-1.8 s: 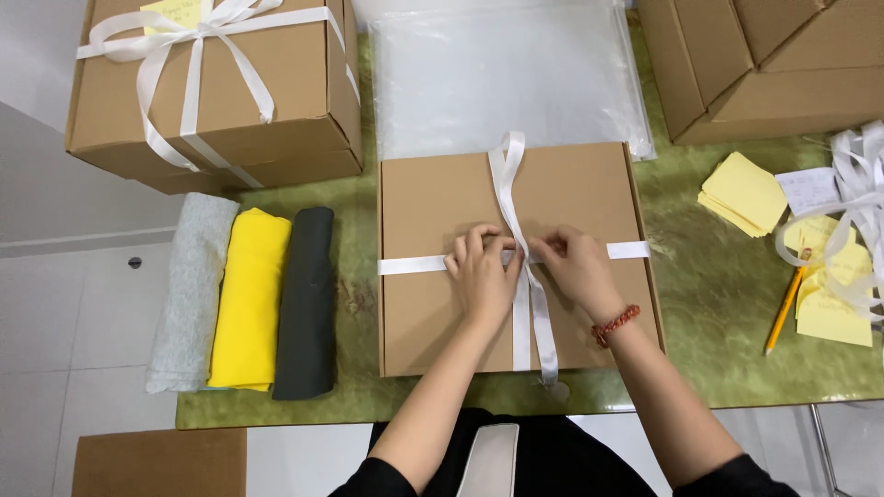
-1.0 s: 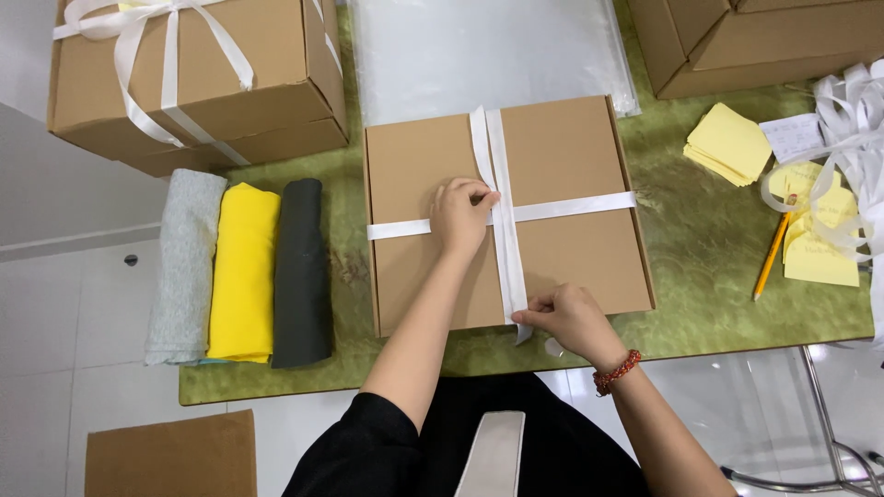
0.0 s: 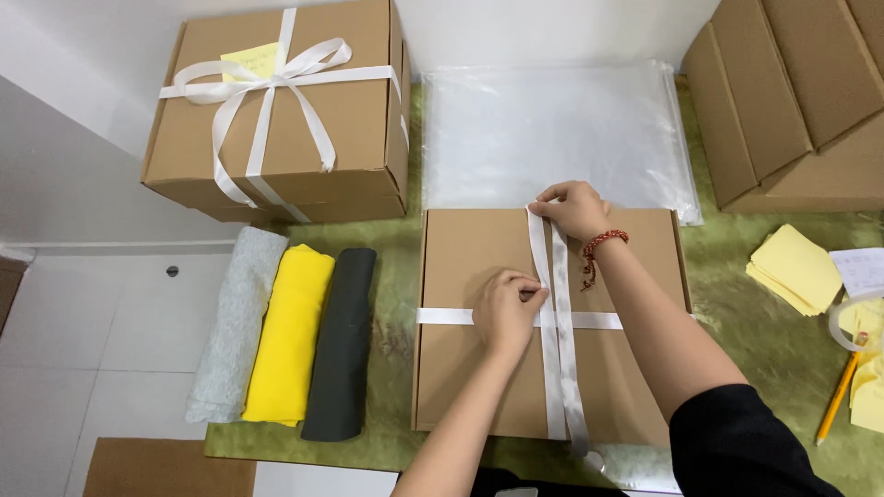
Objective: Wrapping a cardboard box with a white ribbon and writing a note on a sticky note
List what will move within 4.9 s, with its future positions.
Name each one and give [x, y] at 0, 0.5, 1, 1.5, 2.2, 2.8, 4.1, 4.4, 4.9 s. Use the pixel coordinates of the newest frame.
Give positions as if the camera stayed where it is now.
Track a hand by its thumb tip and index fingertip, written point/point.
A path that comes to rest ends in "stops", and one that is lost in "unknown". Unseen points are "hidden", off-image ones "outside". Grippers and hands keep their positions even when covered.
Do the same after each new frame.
flat brown cardboard box: [555, 320] [555, 320] [555, 320] [555, 320] [560, 326] [561, 348] stops
white ribbon: [555, 316] [552, 313] [555, 315] [557, 310] [562, 325] [568, 346] [548, 342] stops
right hand: [529, 208]/[534, 203] [541, 188]/[539, 188] [560, 192]/[574, 176] [556, 250]/[568, 256] [565, 264]/[564, 269] [570, 298]/[571, 302] [572, 228]/[582, 226] [559, 245]/[569, 242] [577, 308]/[588, 293]

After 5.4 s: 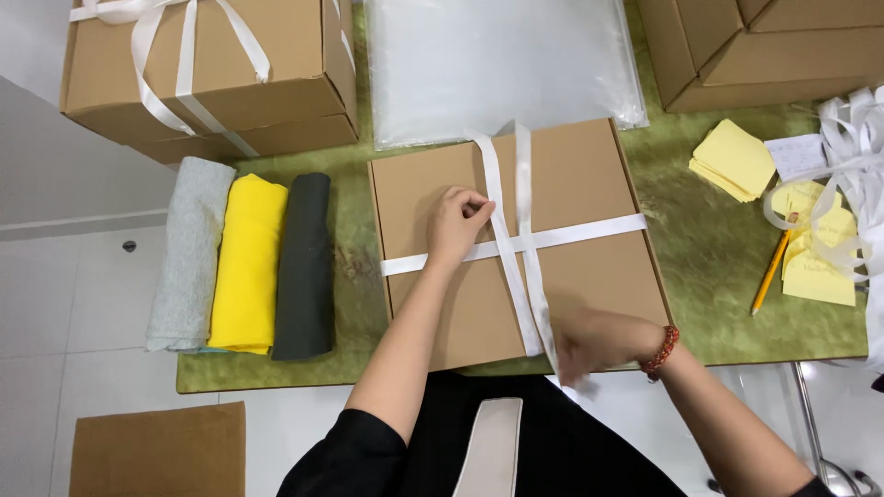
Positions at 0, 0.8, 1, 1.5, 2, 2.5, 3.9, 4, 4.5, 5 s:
left hand: [491, 207]/[487, 206] [497, 203]/[491, 201] [494, 207]/[489, 203] [485, 201]/[483, 192] [483, 204]/[488, 204] [495, 233]/[492, 225] [513, 232]/[527, 214] [516, 235]/[529, 222] [498, 231]/[490, 229] [498, 197]/[497, 199]
right hand: [559, 380]/[563, 370] [508, 224]/[520, 227] [485, 166]/[488, 172] [536, 240]/[528, 239] [525, 296]/[521, 301] [507, 263]/[505, 267] [534, 105]/[517, 123] [535, 98]/[516, 117] [511, 104]/[503, 116] [528, 214]/[537, 213]

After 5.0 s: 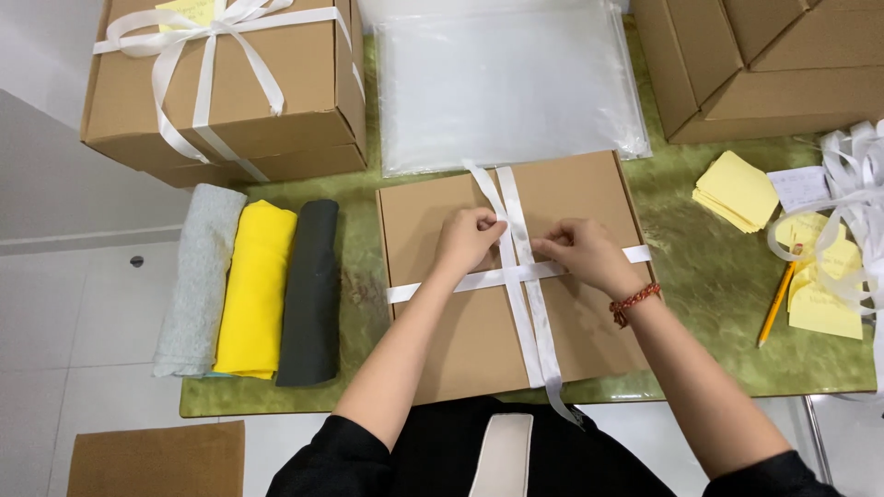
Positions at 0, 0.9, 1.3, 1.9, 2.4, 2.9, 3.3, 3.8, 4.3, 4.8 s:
flat brown cardboard box: [519, 273] [519, 273] [519, 273] [519, 273] [519, 273] [519, 273] [520, 277] [512, 281] [510, 287] [511, 289]
white ribbon: [518, 272] [527, 270] [529, 275] [526, 273] [527, 275] [525, 282] [523, 281] [512, 288] [508, 293] [508, 296]
left hand: [502, 227]/[501, 229] [545, 335]/[540, 338] [537, 315]/[534, 319] [488, 289]/[472, 286] [509, 287]/[525, 274] [488, 291]/[522, 287] [488, 293]/[524, 289] [488, 280]/[480, 281] [483, 287]/[475, 289] [486, 274]/[482, 282]
right hand: [532, 245]/[541, 243] [520, 236]/[525, 235] [520, 226]/[526, 237] [524, 229]/[524, 242] [564, 242]/[569, 246] [593, 326]/[642, 280] [547, 296]/[557, 288] [555, 313]/[550, 320] [531, 279]/[538, 306] [528, 285]/[525, 306]

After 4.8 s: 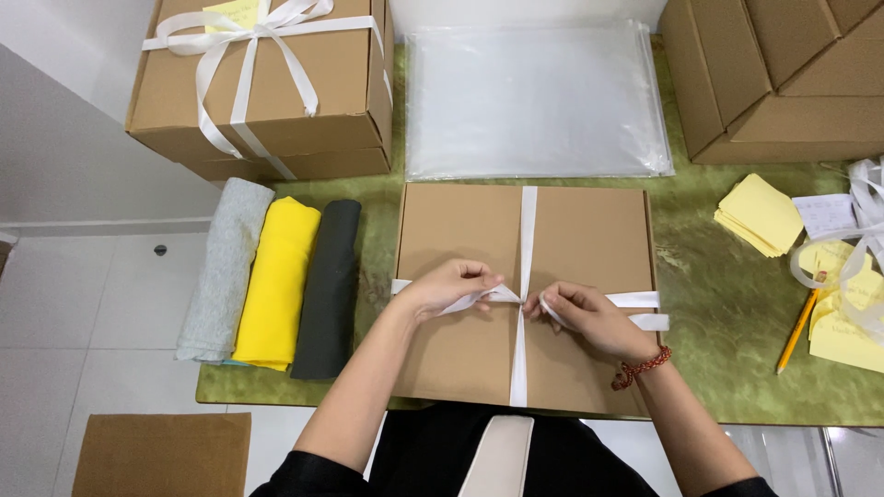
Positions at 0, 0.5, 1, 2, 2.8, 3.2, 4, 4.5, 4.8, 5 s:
left hand: [503, 279]/[498, 287] [518, 251]/[522, 261] [525, 274]/[537, 262] [532, 281]/[536, 269] [533, 292]/[541, 294] [527, 305]/[536, 310] [524, 305]/[536, 292] [510, 295]/[520, 285] [516, 293]/[528, 282] [517, 293]/[528, 283]
right hand: [544, 292]/[540, 313] [546, 279]/[532, 281] [534, 282]/[520, 275] [528, 295]/[508, 273] [537, 297]/[530, 272] [538, 296]/[536, 275] [534, 291]/[529, 284] [547, 292]/[543, 292] [557, 300]/[558, 283] [557, 311]/[554, 284]

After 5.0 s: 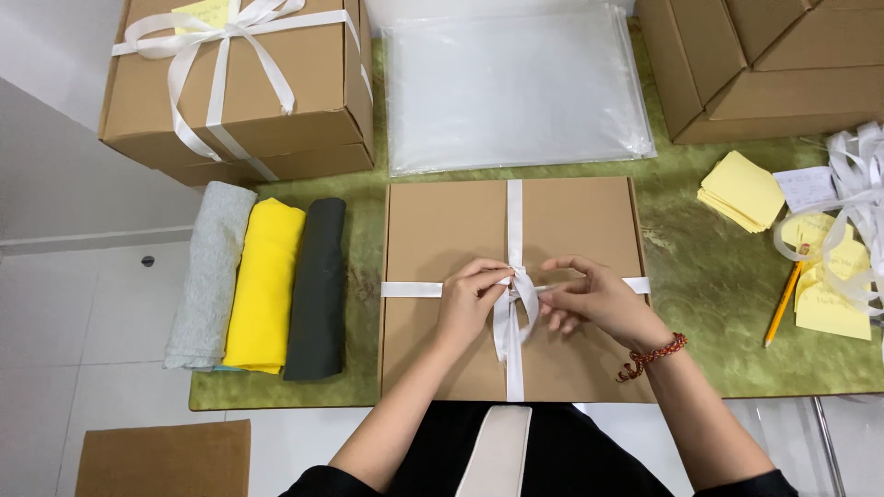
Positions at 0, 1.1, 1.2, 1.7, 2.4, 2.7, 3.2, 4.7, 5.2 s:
flat brown cardboard box: [515, 287] [515, 287] [515, 287] [515, 287] [515, 287] [515, 287] [515, 287] [509, 295] [504, 306]
white ribbon: [518, 284] [518, 288] [519, 287] [518, 291] [517, 293] [517, 291] [517, 293] [510, 298] [506, 306]
left hand: [505, 284]/[516, 273] [509, 292]/[520, 281] [498, 290]/[512, 278] [481, 292]/[483, 285] [496, 327]/[490, 329] [495, 309]/[492, 308] [503, 301]/[512, 299] [515, 193]/[513, 179] [505, 198]/[498, 189]
right hand: [545, 299]/[541, 272] [532, 286]/[525, 291] [541, 289]/[537, 296] [569, 289]/[565, 296] [554, 279]/[550, 281] [549, 282]/[548, 274] [527, 304]/[527, 291] [599, 227]/[608, 204] [598, 223]/[610, 204]

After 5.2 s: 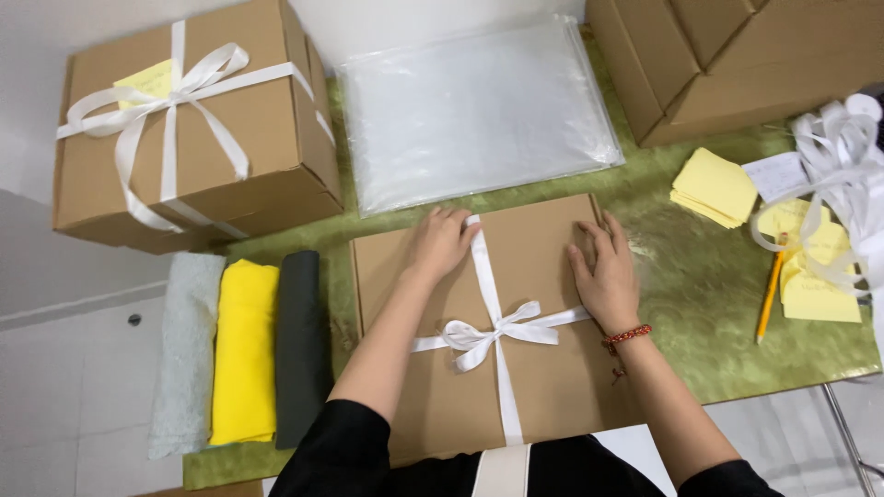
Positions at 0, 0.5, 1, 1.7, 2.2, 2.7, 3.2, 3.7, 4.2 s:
flat brown cardboard box: [495, 329] [475, 327] stops
yellow pencil: [769, 293] [769, 280] [730, 281] [672, 280] [719, 233] [711, 229] [716, 225] [717, 215] [721, 213]
yellow sticky note: [717, 185] [717, 185] [717, 185] [717, 185] [717, 185] [718, 174] [720, 170] [725, 169] [735, 166]
left hand: [479, 226]/[471, 217] [500, 227]/[482, 204] [504, 227]/[487, 205] [583, 216]/[568, 187] [611, 216]/[587, 177] [610, 220]/[588, 176] stops
right hand: [573, 245]/[583, 224] [741, 297]/[780, 278] [721, 302]/[730, 314] [655, 274]/[656, 269] [706, 225]/[713, 200] [705, 218]/[713, 194] [705, 219]/[714, 187] [705, 211]/[705, 180] [710, 214]/[730, 171]

